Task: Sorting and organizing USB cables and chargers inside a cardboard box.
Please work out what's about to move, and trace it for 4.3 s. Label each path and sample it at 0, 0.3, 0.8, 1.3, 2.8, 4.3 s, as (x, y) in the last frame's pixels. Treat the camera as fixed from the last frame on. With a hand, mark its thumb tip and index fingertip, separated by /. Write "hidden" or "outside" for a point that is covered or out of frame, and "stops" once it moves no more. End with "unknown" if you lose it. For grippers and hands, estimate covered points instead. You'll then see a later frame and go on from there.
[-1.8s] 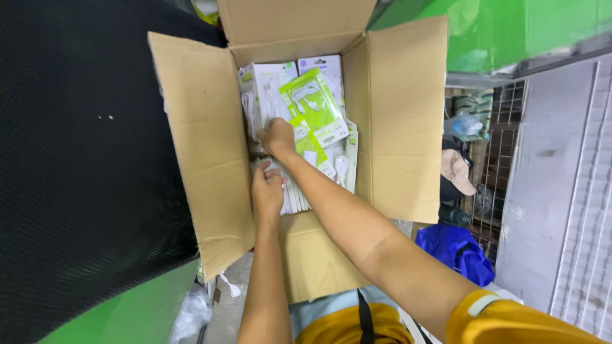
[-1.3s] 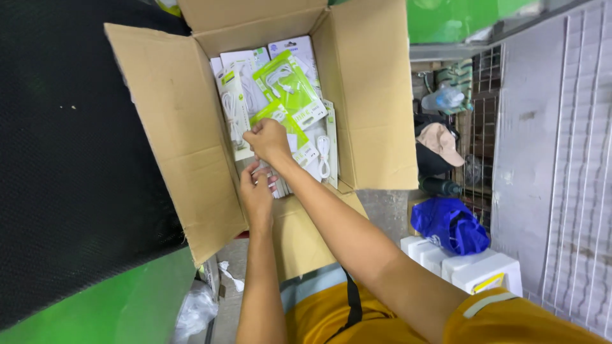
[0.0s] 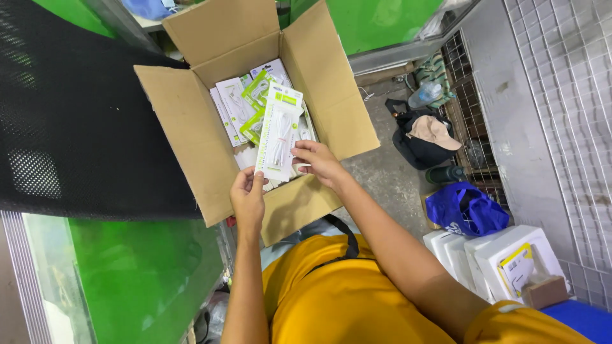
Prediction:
white and green cable packaging card: (279, 132) (291, 127) (288, 125) (282, 124) (273, 145) (288, 155)
coiled white cable in clear blister: (280, 140) (290, 135) (289, 136) (282, 136) (269, 145) (242, 152)
left hand: (260, 173)/(261, 169) (272, 168)/(259, 160) (299, 151)/(282, 145) (292, 148)/(277, 144) (274, 148)/(264, 144) (244, 152)/(249, 145)
right hand: (294, 150)/(290, 148) (306, 146)/(302, 143) (306, 149)/(302, 144) (301, 148)/(297, 142) (302, 167)/(300, 157) (311, 168)/(303, 160)

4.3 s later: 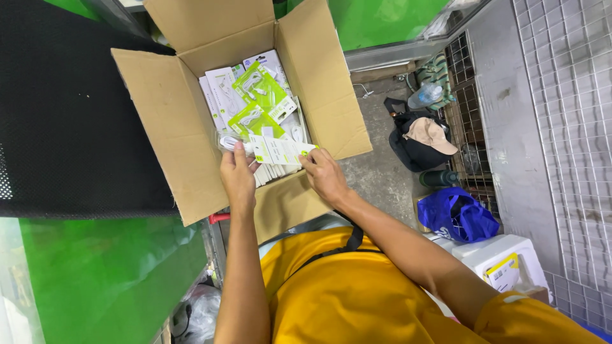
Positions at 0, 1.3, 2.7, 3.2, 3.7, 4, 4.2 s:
white and green cable packaging card: (283, 151) (296, 138) (295, 135) (287, 132) stops
coiled white cable in clear blister: (235, 145) (244, 146) (297, 140) (284, 140) (284, 143) (286, 140) (287, 139)
left hand: (237, 145)/(243, 139) (244, 148)/(238, 139) (291, 154)/(287, 146) (285, 152)/(276, 146) (286, 153)/(275, 151) (285, 152)/(279, 149) (289, 151)/(282, 147)
right hand: (306, 166)/(298, 157) (310, 154)/(312, 146) (301, 153)/(303, 150) (290, 155)/(291, 150) (290, 161)/(289, 151) (291, 157)/(292, 149) (293, 153)/(293, 147)

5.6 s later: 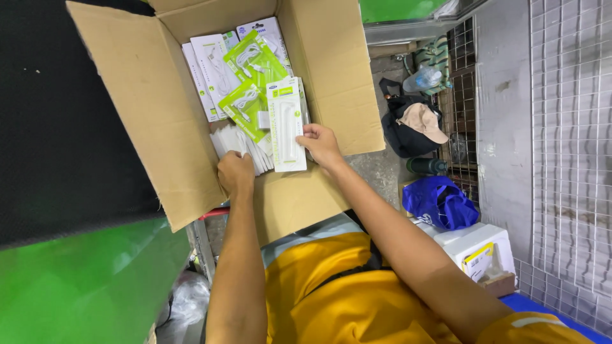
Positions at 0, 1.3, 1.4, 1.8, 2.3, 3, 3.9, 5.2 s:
white and green cable packaging card: (287, 124) (287, 122) (289, 122) (309, 109) (302, 102) (299, 94) stops
coiled white cable in clear blister: (234, 145) (240, 141) (240, 141) (240, 141) (240, 141) (240, 141) (236, 132) (286, 118)
left hand: (244, 154)/(240, 156) (276, 135)/(273, 137) (278, 135)/(276, 139) (280, 137)/(281, 143) (283, 137)/(285, 141) (285, 129)/(286, 131) (249, 142)/(237, 146) (288, 125)/(281, 127)
right hand: (297, 139)/(296, 133) (300, 138)/(299, 130) (301, 139)/(301, 131) (313, 129)/(319, 128) (307, 130)/(313, 129) (299, 117)/(300, 118) (294, 135)/(295, 137) (292, 137)/(295, 135)

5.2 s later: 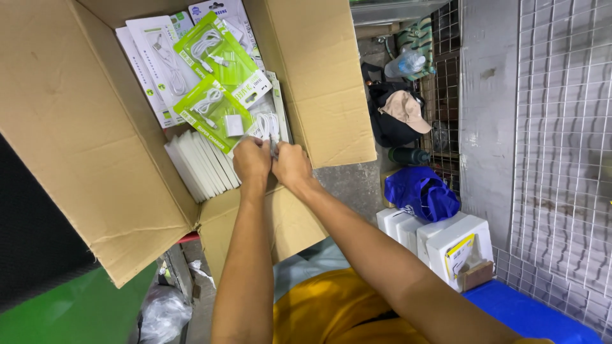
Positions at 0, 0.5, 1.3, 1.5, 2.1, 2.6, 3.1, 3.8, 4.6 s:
coiled white cable in clear blister: (265, 132) (267, 131) (270, 130) (272, 130) (275, 125) (275, 125) (275, 125) (275, 125) hidden
white cable packaging card: (157, 63) (157, 63) (157, 63) (157, 63) (157, 63) (169, 55) (165, 57) (158, 72) (223, 153)
coiled white cable in clear blister: hidden hidden hidden hidden (174, 68) (173, 60) (172, 63) (163, 79) (227, 149)
green pouch with white charger and cable: (219, 116) (219, 116) (219, 116) (219, 116) (220, 103) (215, 102) (209, 87) (218, 84) (234, 114)
left hand: (267, 141)/(260, 143) (275, 139)/(264, 145) (268, 141)/(262, 136) (266, 138)/(265, 133) (190, 105)/(184, 99) (178, 96)/(186, 102) (190, 108)/(187, 114) (179, 117)/(175, 123) (214, 185)/(224, 174)
right hand: (273, 156)/(277, 153) (275, 157)/(277, 159) (278, 158)/(278, 141) (278, 154)/(278, 138) (215, 126)/(217, 108) (208, 114)/(213, 73) (203, 96)/(211, 60) (204, 100)/(212, 98) (241, 176)/(255, 165)

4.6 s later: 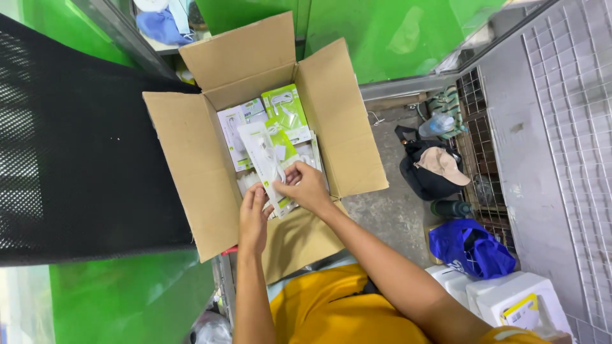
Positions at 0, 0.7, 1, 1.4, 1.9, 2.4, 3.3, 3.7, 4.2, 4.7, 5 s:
white cable packaging card: (265, 167) (278, 202) (267, 200) (266, 197) (255, 191) (251, 185) (260, 191) (266, 193) (255, 187) stops
coiled white cable in clear blister: (268, 164) (279, 196) (271, 197) (274, 202) (278, 209) (289, 215) (304, 202) (303, 201) (285, 205) (281, 201) (262, 195)
left hand: (257, 191)/(265, 186) (272, 212)/(279, 193) (261, 211)/(270, 192) (267, 209)/(267, 188) (261, 203)/(255, 184) (261, 193)/(249, 180) (259, 194)/(261, 191) (264, 199)/(266, 197) (284, 202)/(276, 201) (274, 203)/(271, 206) (259, 204)/(259, 207)
right hand: (276, 184)/(286, 178) (286, 209)/(295, 203) (283, 218)/(292, 211) (288, 220)/(291, 206) (290, 227)/(290, 213) (292, 220)/(286, 207) (312, 193)/(302, 193) (310, 193)/(300, 193) (296, 195)/(289, 191) (288, 198)/(285, 190) (281, 191)/(276, 189)

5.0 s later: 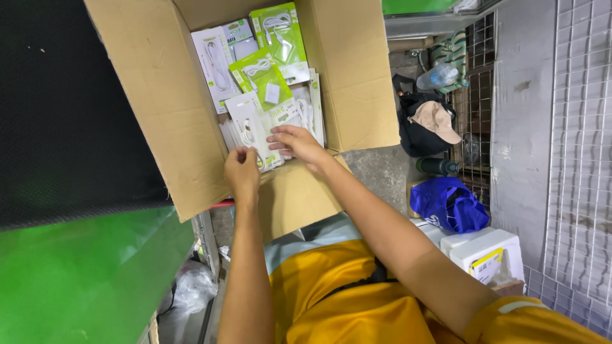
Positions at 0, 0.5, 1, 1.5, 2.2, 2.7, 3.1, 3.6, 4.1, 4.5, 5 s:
white cable packaging card: (252, 129) (252, 128) (252, 126) (259, 125) (319, 93) (316, 82) (313, 82) (312, 82) (310, 81) (311, 81) (314, 91)
coiled white cable in clear blister: (255, 139) (258, 137) (255, 131) (255, 130) (298, 120) (299, 114) (298, 110) (297, 106) (298, 107) (298, 107) (301, 102)
left hand: (251, 149)/(250, 152) (255, 144)/(252, 149) (259, 143)/(252, 147) (258, 140)/(253, 144) (292, 123)/(288, 124) (296, 119)/(292, 121) (294, 120)/(291, 114) (297, 124)/(289, 115) (298, 122)/(290, 116) (305, 125)/(289, 109) (254, 101)/(249, 96)
right hand: (278, 136)/(271, 132) (271, 140)/(267, 138) (267, 141)/(273, 131) (269, 142)/(274, 135) (324, 119)/(329, 113) (321, 112)/(326, 97) (314, 112)/(318, 110) (315, 112)/(316, 110) (320, 109)/(319, 110) (309, 111)/(316, 101) (265, 106)/(266, 98)

